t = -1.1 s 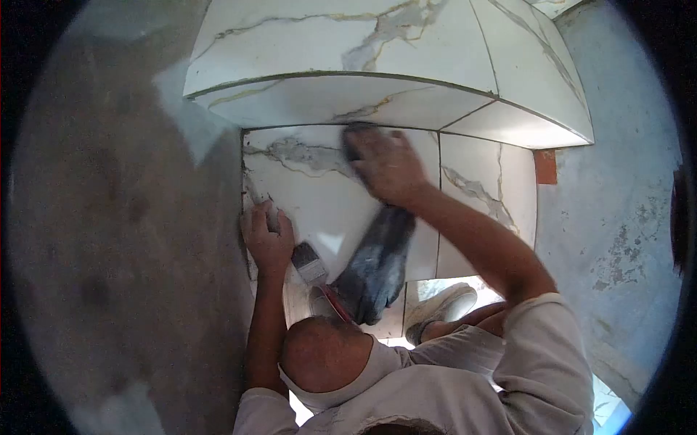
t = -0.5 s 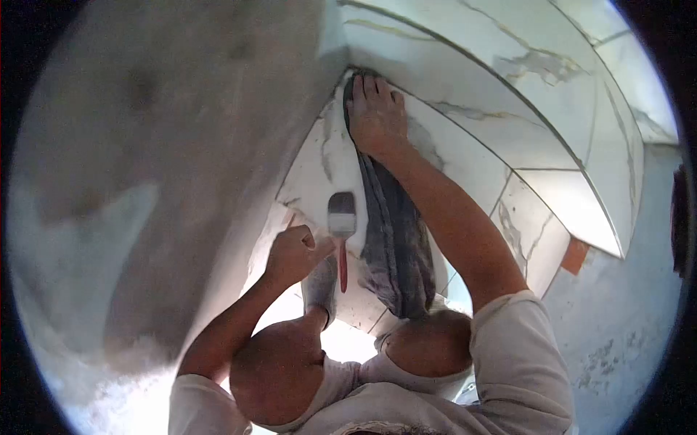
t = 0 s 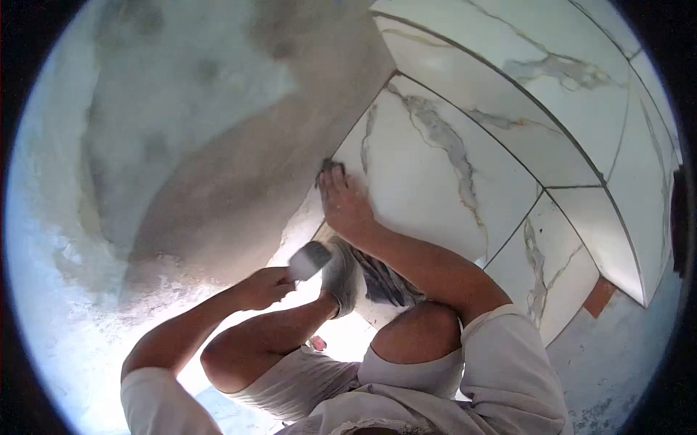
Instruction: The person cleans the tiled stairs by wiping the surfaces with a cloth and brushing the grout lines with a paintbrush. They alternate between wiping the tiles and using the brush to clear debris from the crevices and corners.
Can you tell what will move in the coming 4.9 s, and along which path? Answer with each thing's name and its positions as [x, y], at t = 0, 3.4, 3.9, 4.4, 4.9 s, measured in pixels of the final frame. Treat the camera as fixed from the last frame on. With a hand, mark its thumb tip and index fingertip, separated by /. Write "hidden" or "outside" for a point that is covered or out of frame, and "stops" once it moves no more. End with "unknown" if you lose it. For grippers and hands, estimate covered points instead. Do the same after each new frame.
dark gray cloth: [376, 274] hidden hidden hidden [386, 289]
red-handled paintbrush: [301, 269] hidden hidden hidden [96, 297]

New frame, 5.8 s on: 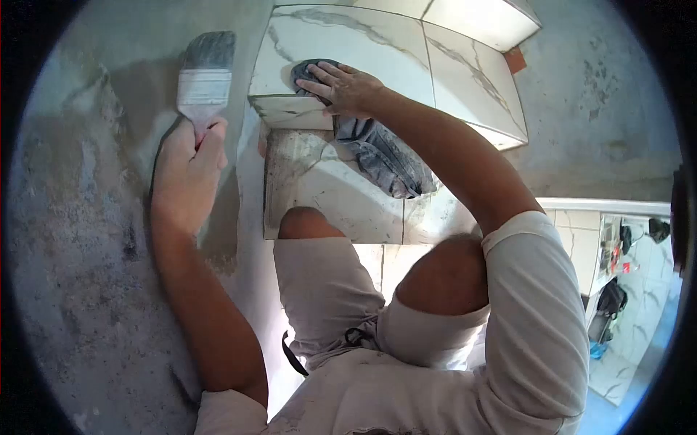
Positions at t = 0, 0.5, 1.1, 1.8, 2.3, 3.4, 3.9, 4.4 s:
dark gray cloth: [372, 147] [411, 151] [445, 152] [444, 167] [432, 164] [466, 167] [459, 170] [442, 167]
red-handled paintbrush: [204, 96] [177, 119] [380, 55] [356, 127] [344, 136] [355, 131] [361, 135] [367, 133]
left hand: [223, 120]/[221, 132] [205, 134]/[207, 136] [389, 73]/[374, 72] [367, 143]/[359, 137] [357, 153]/[349, 149] [367, 148]/[357, 146] [372, 152]/[362, 149] [376, 150]/[367, 149]
right hand: [320, 109]/[298, 82] [431, 120]/[439, 89] [445, 122]/[464, 108] [482, 132]/[493, 137] [484, 136]/[479, 143] [504, 134]/[516, 139] [506, 146]/[506, 148] [485, 147]/[491, 146]

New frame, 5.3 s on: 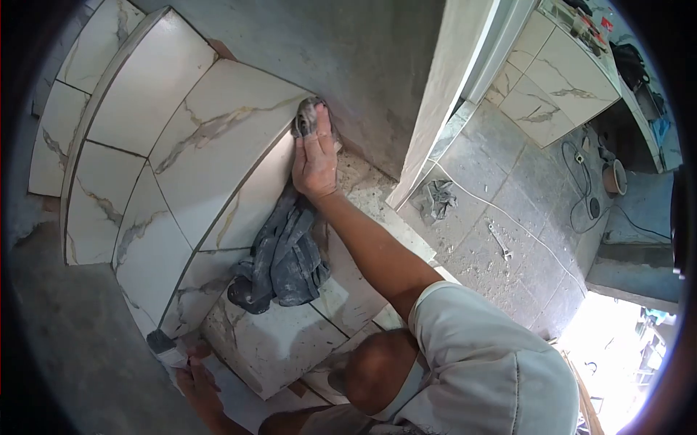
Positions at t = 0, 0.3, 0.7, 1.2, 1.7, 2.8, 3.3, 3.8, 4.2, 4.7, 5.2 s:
dark gray cloth: [285, 248] [285, 253] [285, 255] [284, 256] [287, 249] [286, 246] [289, 248] [280, 262] [275, 259] [261, 267] [284, 256]
red-handled paintbrush: [173, 356] [173, 355] [174, 364] [168, 381] [171, 367] [177, 351] [174, 353] [178, 356] [176, 363] [174, 363] [182, 375]
left hand: [193, 355]/[194, 350] [193, 357]/[193, 351] [192, 365]/[193, 358] [188, 382]/[187, 372] [190, 369]/[189, 361] [195, 354]/[196, 351] [192, 355]/[195, 352] [191, 357]/[193, 351] [190, 364]/[195, 362] [185, 366]/[187, 358] [193, 380]/[197, 381]
right hand: [301, 136]/[303, 121] [318, 153]/[324, 136] [313, 148]/[317, 135] [344, 165]/[348, 160] [329, 145]/[328, 148] [320, 131]/[318, 129] [344, 160]/[345, 157] [333, 144]/[338, 142] [297, 146]/[309, 136] [247, 254]/[229, 257] [271, 244]/[257, 238]

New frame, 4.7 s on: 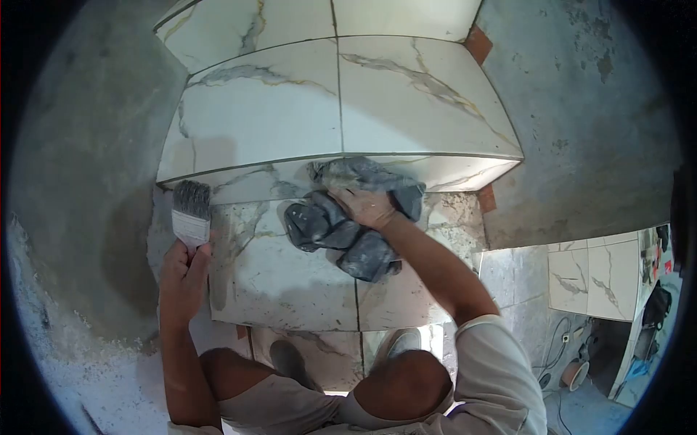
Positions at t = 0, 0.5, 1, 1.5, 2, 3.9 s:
dark gray cloth: [354, 217] [373, 226] [370, 227] [364, 224] [379, 229] [332, 186]
red-handled paintbrush: [191, 227] [179, 243] [228, 269] [230, 265] [230, 262] [220, 272]
left hand: [205, 242]/[210, 234] [188, 260]/[189, 262] [228, 280]/[227, 278] [229, 277]/[228, 268] [230, 274]/[229, 267] [220, 284]/[221, 282]
right hand: [350, 197]/[335, 184] [372, 207]/[364, 191] [370, 202]/[361, 187] [365, 191]/[355, 174] [377, 212]/[365, 205] [260, 197]/[246, 187]

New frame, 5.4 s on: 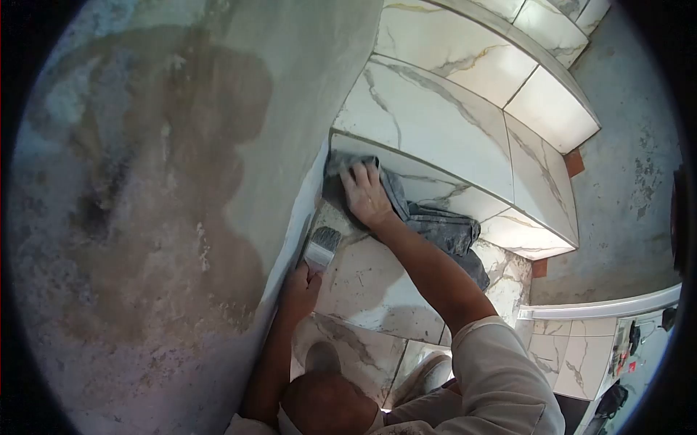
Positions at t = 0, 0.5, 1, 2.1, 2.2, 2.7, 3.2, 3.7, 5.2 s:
dark gray cloth: [419, 217] [416, 223] [447, 241] [419, 232] [420, 235] [450, 259] [468, 271] [467, 272] [414, 262]
red-handled paintbrush: [318, 257] [318, 257] [318, 259] [334, 271] [336, 269] [327, 221] [337, 213] [337, 187] [289, 348]
left hand: [320, 270]/[316, 266] [320, 271]/[315, 271] [320, 272]/[315, 274] [331, 283]/[327, 281] [334, 284]/[331, 283] [328, 241]/[321, 220] [333, 213]/[331, 211] [330, 197]/[326, 198] [289, 370]/[280, 349]
right hand: [345, 186]/[337, 168] [337, 184]/[331, 160] [431, 205]/[433, 187] [352, 209]/[340, 191] [346, 207]/[338, 186] [406, 273]/[400, 259] [424, 283]/[423, 269] [425, 282]/[424, 269] [312, 263]/[311, 255]

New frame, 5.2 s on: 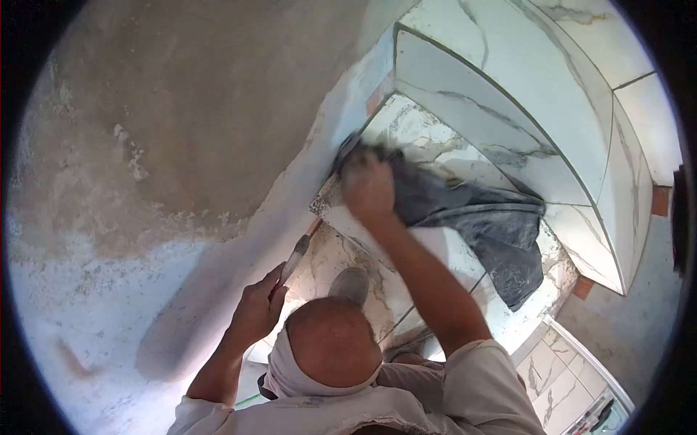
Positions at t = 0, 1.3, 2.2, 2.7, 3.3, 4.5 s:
dark gray cloth: [463, 214] [478, 204] [436, 246] [464, 212] [530, 261] [525, 288]
red-handled paintbrush: [291, 264] [294, 244] [277, 246] [286, 250] [354, 182] [392, 95]
left hand: [283, 289]/[282, 262] [289, 268]/[293, 249] [274, 277]/[275, 255] [285, 278]/[285, 251] [343, 211]/[346, 187] [370, 98]/[365, 94]
right hand: [348, 176]/[350, 166] [395, 126]/[387, 109] [327, 221]/[329, 194] [377, 137]/[386, 114] [496, 207]/[501, 187] [507, 248]/[517, 230]

